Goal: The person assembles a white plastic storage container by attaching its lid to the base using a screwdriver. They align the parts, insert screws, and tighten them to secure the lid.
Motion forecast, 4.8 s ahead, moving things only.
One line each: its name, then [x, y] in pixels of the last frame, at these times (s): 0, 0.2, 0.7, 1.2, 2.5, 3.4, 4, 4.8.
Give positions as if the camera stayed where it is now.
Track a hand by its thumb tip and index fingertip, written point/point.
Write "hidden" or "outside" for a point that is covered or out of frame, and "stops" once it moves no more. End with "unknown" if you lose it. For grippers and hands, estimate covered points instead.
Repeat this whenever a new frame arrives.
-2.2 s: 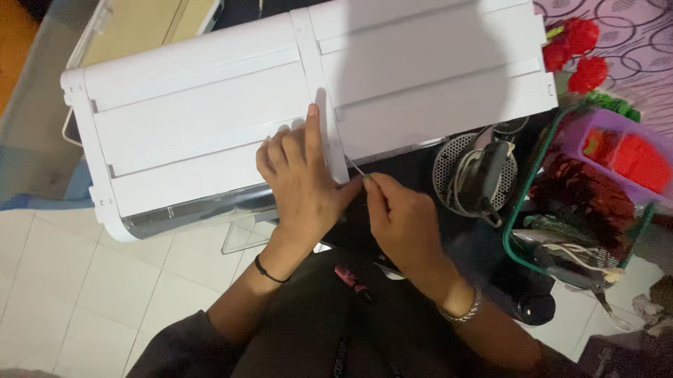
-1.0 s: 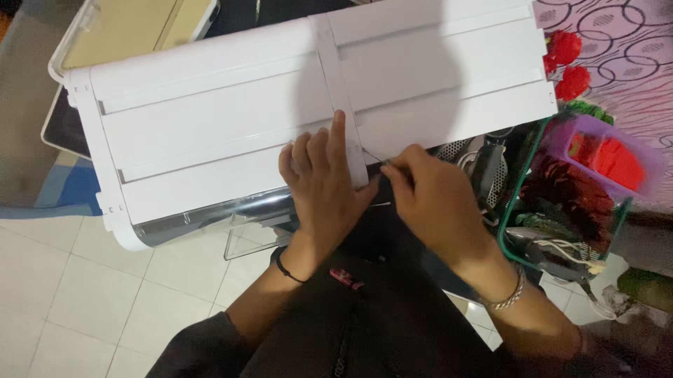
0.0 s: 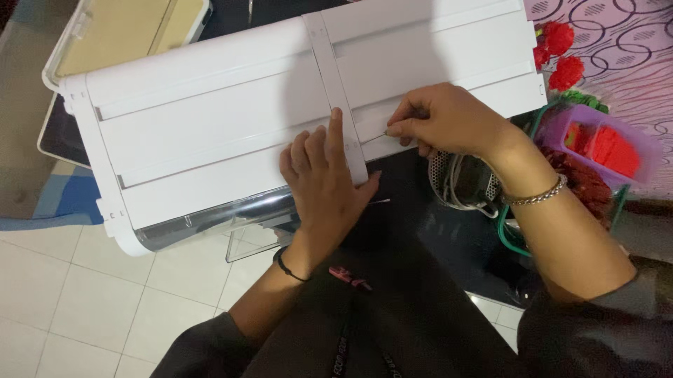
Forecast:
small green-handled screwdriver: [386, 133] [385, 133] [373, 134] hidden hidden [379, 128] [376, 122] [387, 144]
left hand: [378, 176]/[335, 114] [380, 176]/[334, 113] [380, 172]/[334, 112] [381, 170]/[336, 112] [380, 176]/[339, 128] [382, 173]/[343, 120] stops
right hand: [392, 128]/[395, 130] [389, 126]/[392, 127] [364, 131]/[374, 132] [362, 132]/[374, 133] [357, 139]/[362, 127] [365, 128]/[368, 116] [376, 104]/[376, 99] [397, 146]/[394, 143]

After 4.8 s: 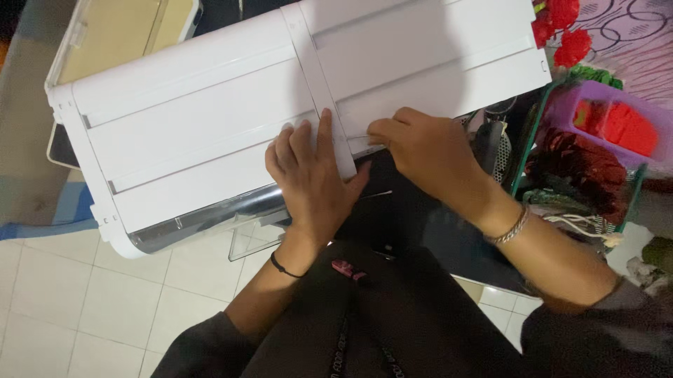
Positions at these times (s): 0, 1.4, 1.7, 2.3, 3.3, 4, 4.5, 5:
white plastic storage container with clear door: [200, 134] [204, 141] [203, 141] [199, 135] [222, 135] [212, 129] [195, 116] [203, 110]
white ribbed plastic side panel: [431, 53] [431, 53] [431, 53] [431, 53] [431, 53] [417, 58] [422, 66] [475, 75]
small green-handled screwdriver: [368, 136] [368, 145] [358, 138] hidden [452, 53] [520, 41] [518, 61] hidden
left hand: [368, 168]/[324, 115] [361, 167]/[307, 112] [363, 166]/[302, 110] [358, 159]/[302, 113] [361, 174]/[309, 116] [354, 177]/[314, 114] [353, 170]/[319, 107] [269, 209]/[236, 190]
right hand: [377, 138]/[375, 135] [374, 149]/[372, 141] [357, 139]/[364, 136] [341, 148]/[332, 124] [458, 62]/[456, 61] [532, 48]/[524, 50] [533, 67]/[521, 66] [607, 141]/[603, 135]

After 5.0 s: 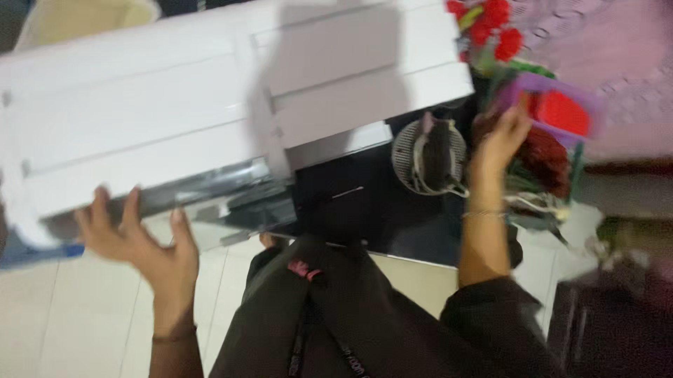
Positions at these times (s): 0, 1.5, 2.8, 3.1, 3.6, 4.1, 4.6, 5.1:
white plastic storage container with clear door: [137, 131] [140, 131] [140, 131] [171, 102] [217, 101] [224, 108] [175, 103] [125, 118]
white ribbed plastic side panel: [363, 65] [363, 65] [363, 65] [358, 48] [367, 74] [338, 110] [353, 109] [350, 142]
small green-handled screwdriver: hidden hidden hidden [482, 89] [468, 128] [455, 164] [442, 199] hidden
dark clothes iron with wrapped cord: [435, 152] [420, 210] [449, 213] [440, 227] stops
round white perforated tray: [429, 156] [424, 208] [434, 217] stops
left hand: [175, 208]/[136, 191] [420, 187]/[397, 167] [220, 239]/[223, 237] [71, 250]/[52, 232] [38, 232]/[61, 199] [106, 215]/[77, 203] [14, 157]/[9, 137] [15, 143]/outside
right hand: [506, 112]/[503, 108] [443, 246]/[449, 234] [453, 176]/[444, 176] [471, 67]/[451, 69] [468, 102]/[452, 98] [387, 119]/[372, 109] [433, 170]/[418, 159] [438, 232]/[430, 224]

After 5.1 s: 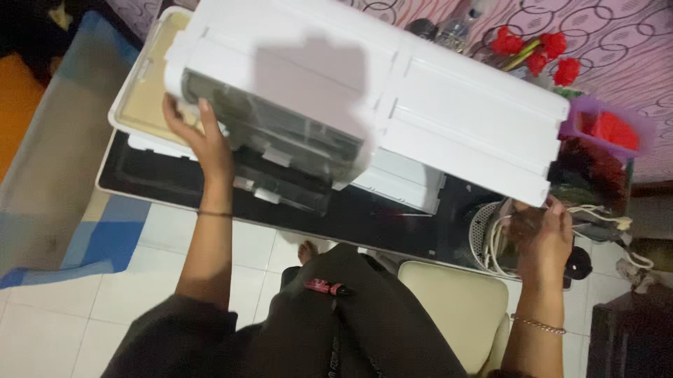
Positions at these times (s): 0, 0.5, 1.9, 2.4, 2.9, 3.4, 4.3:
white plastic storage container with clear door: [289, 89] [310, 71] [311, 82] [304, 77] [304, 73] [303, 74] [307, 69]
white ribbed plastic side panel: [475, 121] [492, 105] [487, 125] [482, 129] [487, 125] stops
left hand: [203, 101]/[166, 91] [401, 161]/[384, 158] [435, 133]/[432, 138] [439, 142]/[428, 148] [442, 140]/[435, 146] [442, 141]/[436, 150] [443, 144]/[434, 152]
right hand: [559, 204]/[549, 198] [586, 110]/[571, 108] [453, 46]/[451, 42] [451, 66]/[448, 58] [458, 44]/[454, 41] [459, 48]/[453, 42] [464, 51]/[456, 50]

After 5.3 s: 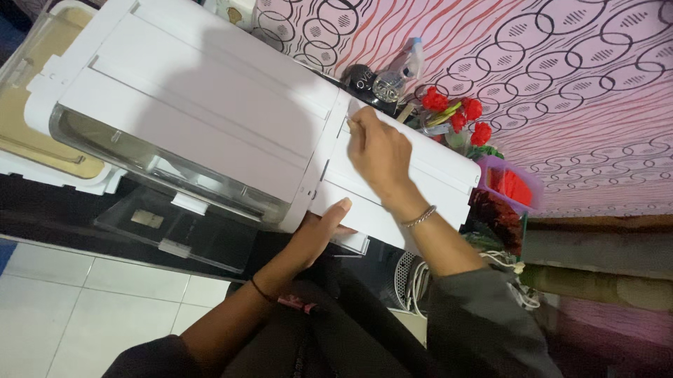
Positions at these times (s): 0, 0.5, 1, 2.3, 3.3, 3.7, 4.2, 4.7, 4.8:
small green-handled screwdriver: [350, 124] [348, 126] [367, 137] [361, 110] [354, 122] [370, 126] [359, 142] [366, 125] [366, 126]
left hand: [345, 204]/[344, 203] [341, 202]/[345, 202] [344, 204]/[347, 204] [343, 207]/[343, 204] [344, 211]/[342, 208] [343, 210]/[342, 209] [355, 218]/[352, 208] [357, 208]/[363, 210] [357, 209]/[364, 207]
right hand: [353, 124]/[357, 122] [350, 124]/[353, 119] [375, 147]/[371, 131] [352, 122]/[352, 110] [357, 123]/[361, 121] [375, 134]/[374, 122] [365, 151]/[368, 141] [373, 130]/[367, 123] [374, 129]/[367, 121]

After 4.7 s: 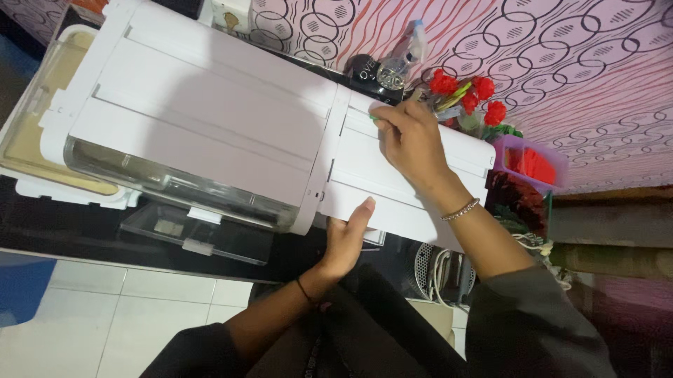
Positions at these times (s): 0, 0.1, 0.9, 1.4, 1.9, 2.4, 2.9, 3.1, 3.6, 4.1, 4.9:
white plastic storage container with clear door: [195, 118] [197, 118] [202, 117] [205, 118] [205, 118] [205, 118] [205, 118] [205, 118] [206, 109] [224, 97] [235, 106]
white ribbed plastic side panel: [408, 173] [408, 174] [411, 184] [409, 181] [414, 187] [409, 188] [425, 188] [431, 182] [431, 182] [437, 190] [442, 195]
small green-handled screwdriver: [373, 118] [374, 118] hidden hidden hidden hidden [455, 72] hidden hidden hidden hidden
left hand: [370, 203]/[377, 204] [370, 204]/[378, 202] [374, 207]/[381, 200] [378, 206]/[376, 197] [377, 208]/[383, 199] [374, 204]/[378, 195] [366, 223]/[360, 205] [336, 270]/[334, 241] [316, 219]/[253, 202] [301, 200]/[240, 183] [304, 200]/[244, 181]
right hand: [382, 122]/[375, 115] [383, 121]/[374, 113] [369, 103]/[364, 99] [347, 91]/[356, 90] [369, 102]/[365, 102] [325, 90]/[321, 88] [478, 93]/[462, 73] [577, 175]/[563, 176] [518, 191]/[489, 193] [478, 199]/[456, 203] [471, 207]/[459, 204]

